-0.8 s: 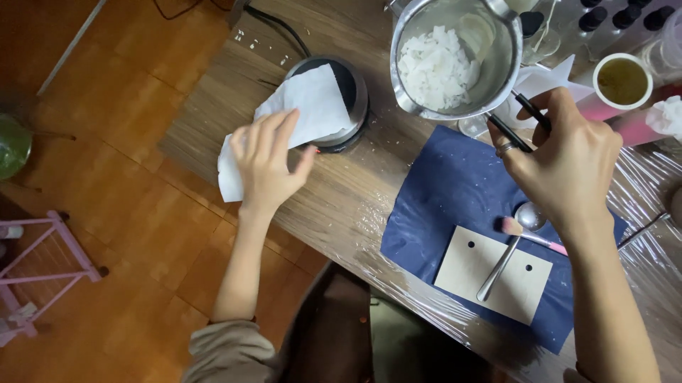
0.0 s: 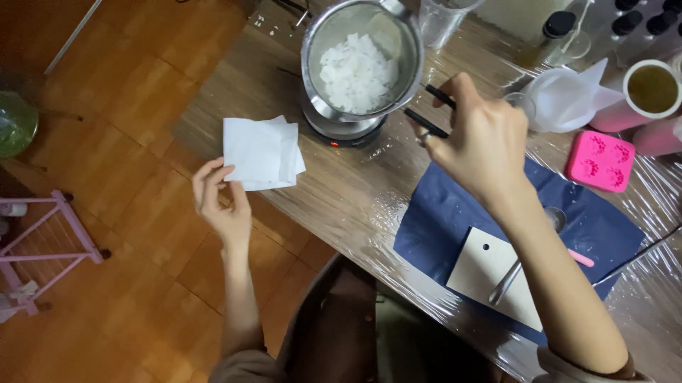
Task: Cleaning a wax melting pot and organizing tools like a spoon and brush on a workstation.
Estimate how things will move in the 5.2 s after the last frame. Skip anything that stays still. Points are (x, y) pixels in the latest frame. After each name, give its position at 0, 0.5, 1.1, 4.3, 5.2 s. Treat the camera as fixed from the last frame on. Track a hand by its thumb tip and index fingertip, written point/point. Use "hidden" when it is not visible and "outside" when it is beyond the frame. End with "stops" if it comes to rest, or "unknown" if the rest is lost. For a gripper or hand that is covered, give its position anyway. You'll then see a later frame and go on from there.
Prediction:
steel melting pot with black handle: (361, 60) (345, 63) (342, 67) (342, 67) (350, 77)
white paper towel: (261, 152) (254, 155) (234, 155) (286, 173) (286, 173)
left hand: (228, 178)/(233, 167) (218, 182)/(220, 172) (203, 172)/(200, 154) (456, 235)/(480, 223) (405, 118)/(458, 96)
right hand: (416, 121)/(451, 99) (400, 121)/(430, 97) (470, 167)/(511, 127) outside/(521, 345) outside

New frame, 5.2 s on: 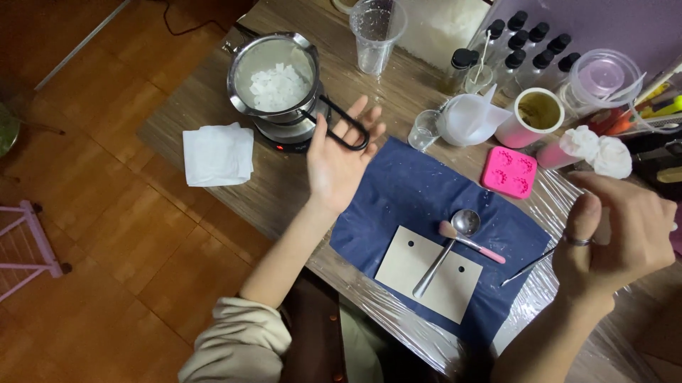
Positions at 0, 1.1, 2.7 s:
left hand: (320, 113)/(364, 99) (286, 179)/(294, 196) (344, 199)/(339, 176)
right hand: (592, 193)/(572, 177) (545, 254)/(548, 255) (670, 233)/(671, 214)

